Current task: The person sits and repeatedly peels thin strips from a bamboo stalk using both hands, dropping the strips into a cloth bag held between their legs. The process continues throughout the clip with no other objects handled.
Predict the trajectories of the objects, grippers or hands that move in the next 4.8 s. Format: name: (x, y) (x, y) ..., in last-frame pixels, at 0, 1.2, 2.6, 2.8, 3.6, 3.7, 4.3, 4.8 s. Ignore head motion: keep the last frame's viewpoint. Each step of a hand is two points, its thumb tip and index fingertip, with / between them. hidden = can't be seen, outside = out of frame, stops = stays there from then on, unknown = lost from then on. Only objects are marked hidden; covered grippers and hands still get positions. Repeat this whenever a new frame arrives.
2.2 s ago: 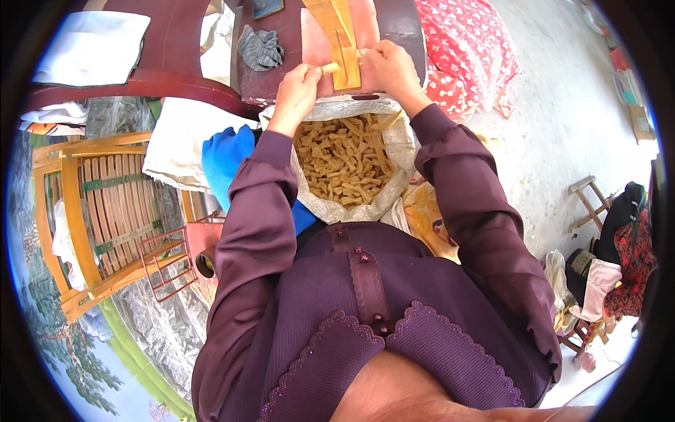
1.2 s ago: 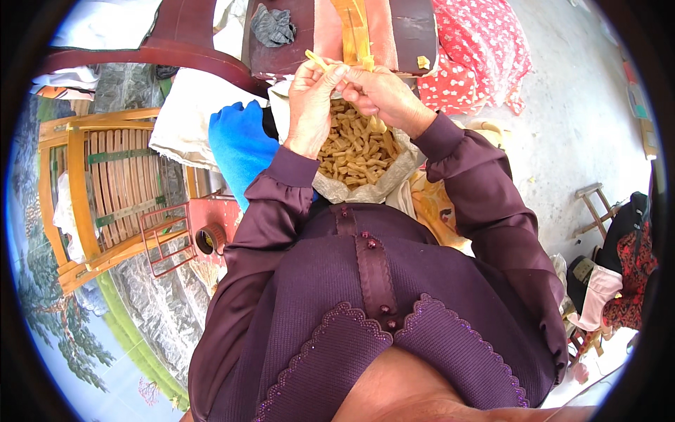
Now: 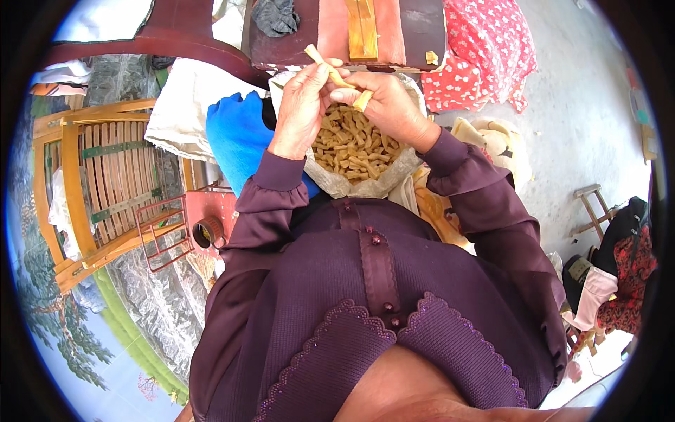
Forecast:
long pale yellow strip: hidden (399, 82) (323, 132) (343, 118) (348, 93) (343, 85) (352, 95) (362, 104)
left hand: (319, 64)/(338, 61) (339, 119)/(336, 133) (333, 93)/(351, 90) (336, 88)/(349, 87) (337, 83)/(341, 69) (336, 81)/(339, 71) (336, 74)/(339, 66) (365, 79)/(364, 82)
right hand: (341, 88)/(339, 84) (527, 19)/(522, 28) (332, 133)/(329, 121) (337, 109)/(338, 105) (351, 81)/(344, 85) (347, 90)/(346, 82) (358, 74)/(347, 79) (366, 60)/(370, 65)

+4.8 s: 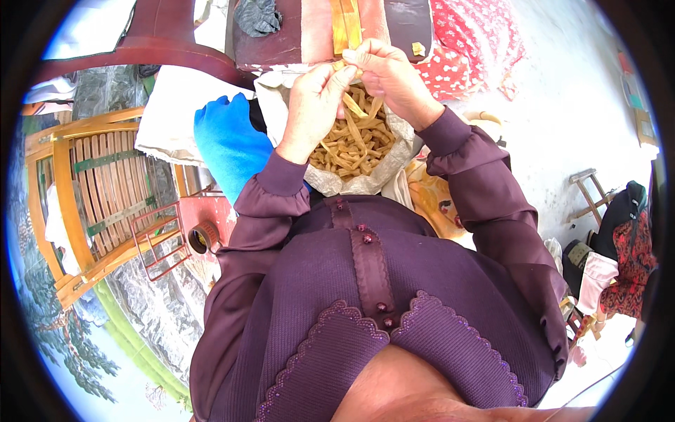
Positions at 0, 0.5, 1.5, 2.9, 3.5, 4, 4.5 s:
long pale yellow strip: (349, 100) (360, 74) (343, 26) (335, 96) (345, 113) (332, 78) (364, 53)
left hand: (351, 75)/(351, 78) (349, 93)/(343, 104) (325, 30)/(332, 29) (334, 91)/(344, 82) (318, 65)/(324, 60) (318, 63)/(324, 56) (326, 61)/(329, 56)
right hand: (351, 55)/(356, 60) (354, 43)/(360, 53) (354, 22)/(355, 31) (330, 81)/(329, 87) (331, 75)/(334, 78) (338, 66)/(327, 77) (391, 9)/(379, 32)

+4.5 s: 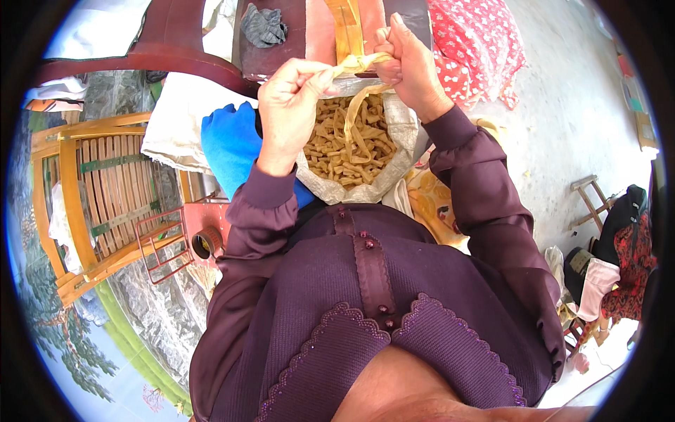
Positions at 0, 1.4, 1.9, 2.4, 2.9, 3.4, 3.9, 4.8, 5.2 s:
long pale yellow strip: (365, 65) (345, 27) (375, 110) (311, 110) (336, 88) (325, 84) (330, 89) (337, 89) (328, 97)
left hand: (329, 74)/(332, 69) (324, 29)/(328, 32) (335, 73)/(333, 67) (322, 100)/(334, 98) (313, 99)/(321, 85) (320, 80)/(330, 81) (323, 77)/(323, 70) (333, 99)/(326, 73) (322, 101)/(322, 89)
right hand: (391, 22)/(380, 45) (358, 27)/(359, 33) (360, 44)/(363, 46) (321, 117)/(320, 117) (334, 84)/(333, 92) (333, 94)/(343, 91) (343, 81)/(332, 87) (343, 73)/(348, 80) (329, 104)/(337, 102)

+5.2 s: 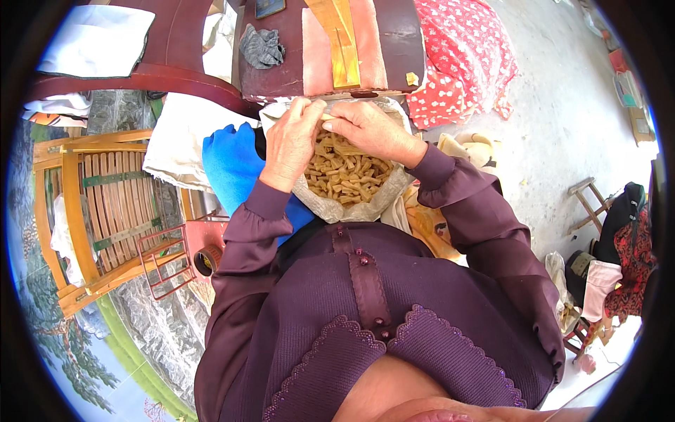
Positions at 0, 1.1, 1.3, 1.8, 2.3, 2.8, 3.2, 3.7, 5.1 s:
long pale yellow strip: (326, 117) (342, 50) (383, 129) (330, 127) (336, 109) (333, 109) (332, 102) (354, 114) (319, 113)
left hand: (320, 121)/(320, 109) (328, 53)/(328, 57) (328, 76)/(324, 70) (325, 116)/(343, 119) (322, 120)/(332, 113) (322, 99)/(326, 92) (330, 96)/(331, 87) (341, 103)/(345, 98) (317, 103)/(310, 101)
right hand: (327, 124)/(334, 123) (354, 48)/(364, 55) (358, 59)/(367, 62) (329, 119)/(326, 117) (336, 98)/(335, 106) (337, 103)/(334, 113) (346, 95)/(341, 104) (348, 88)/(353, 94) (323, 122)/(324, 128)

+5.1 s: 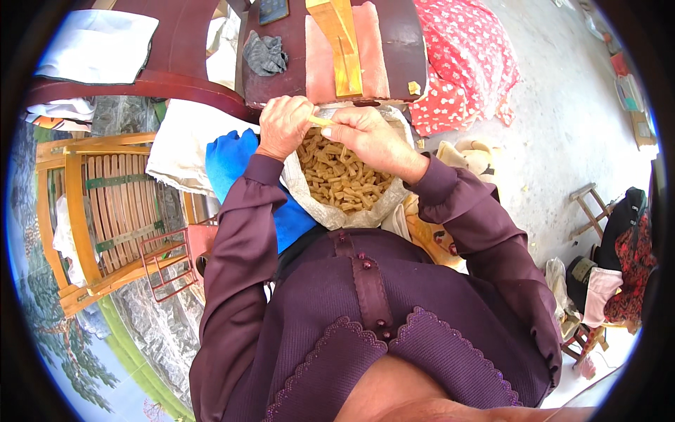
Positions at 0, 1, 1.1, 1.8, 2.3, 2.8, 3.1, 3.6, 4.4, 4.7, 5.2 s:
long pale yellow strip: (321, 122) (349, 68) (353, 120) hidden hidden hidden hidden hidden hidden hidden hidden
long pale yellow strip: hidden hidden hidden (346, 128) (222, 113) (345, 118) (327, 126) (345, 119) (329, 116) (343, 108) (334, 132)
left hand: (319, 112)/(312, 110) (332, 68)/(330, 67) (327, 84)/(324, 80) (331, 154)/(331, 158) (130, 149)/(167, 167) (340, 135)/(354, 143) (328, 127)/(341, 119) (329, 128)/(335, 113) (325, 110)/(325, 109) (328, 108)/(329, 108) (339, 139)/(336, 110)
right hand: (325, 132)/(326, 137) (358, 64)/(360, 67) (358, 69)/(363, 74) (445, 35)/(434, 44) (391, 63)/(374, 72) (342, 121)/(338, 109) (328, 149)/(323, 145) (345, 105)/(341, 118) (340, 117)/(330, 124) (359, 84)/(346, 104) (336, 125)/(340, 132)

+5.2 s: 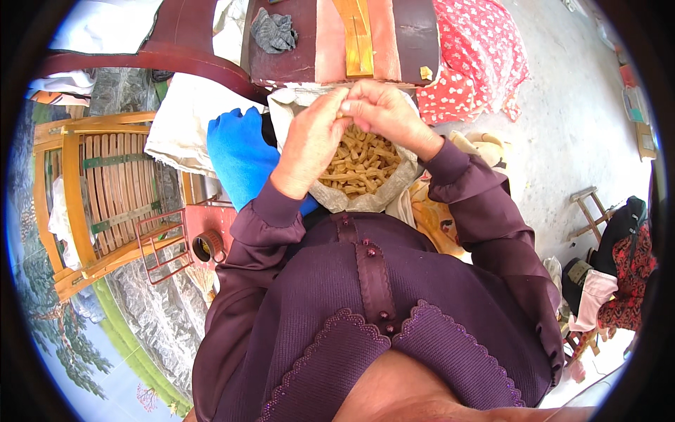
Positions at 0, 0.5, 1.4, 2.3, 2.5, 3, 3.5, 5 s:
long pale yellow strip: (343, 111) (325, 95) (365, 47) (351, 101) (347, 99) (347, 92) (354, 77) (341, 73)
left hand: (347, 118)/(347, 89) (318, 88)/(320, 77) (342, 51)/(340, 49) (351, 111)/(363, 109) (332, 97)/(340, 80) (335, 89)/(343, 79) (349, 84)/(350, 78) (338, 76)/(333, 74)
right hand: (345, 104)/(349, 111) (337, 104)/(339, 112) (373, 43)/(379, 49) (352, 87)/(352, 90) (352, 82)/(344, 93) (350, 92)/(350, 89) (367, 63)/(357, 76) (349, 76)/(352, 88)

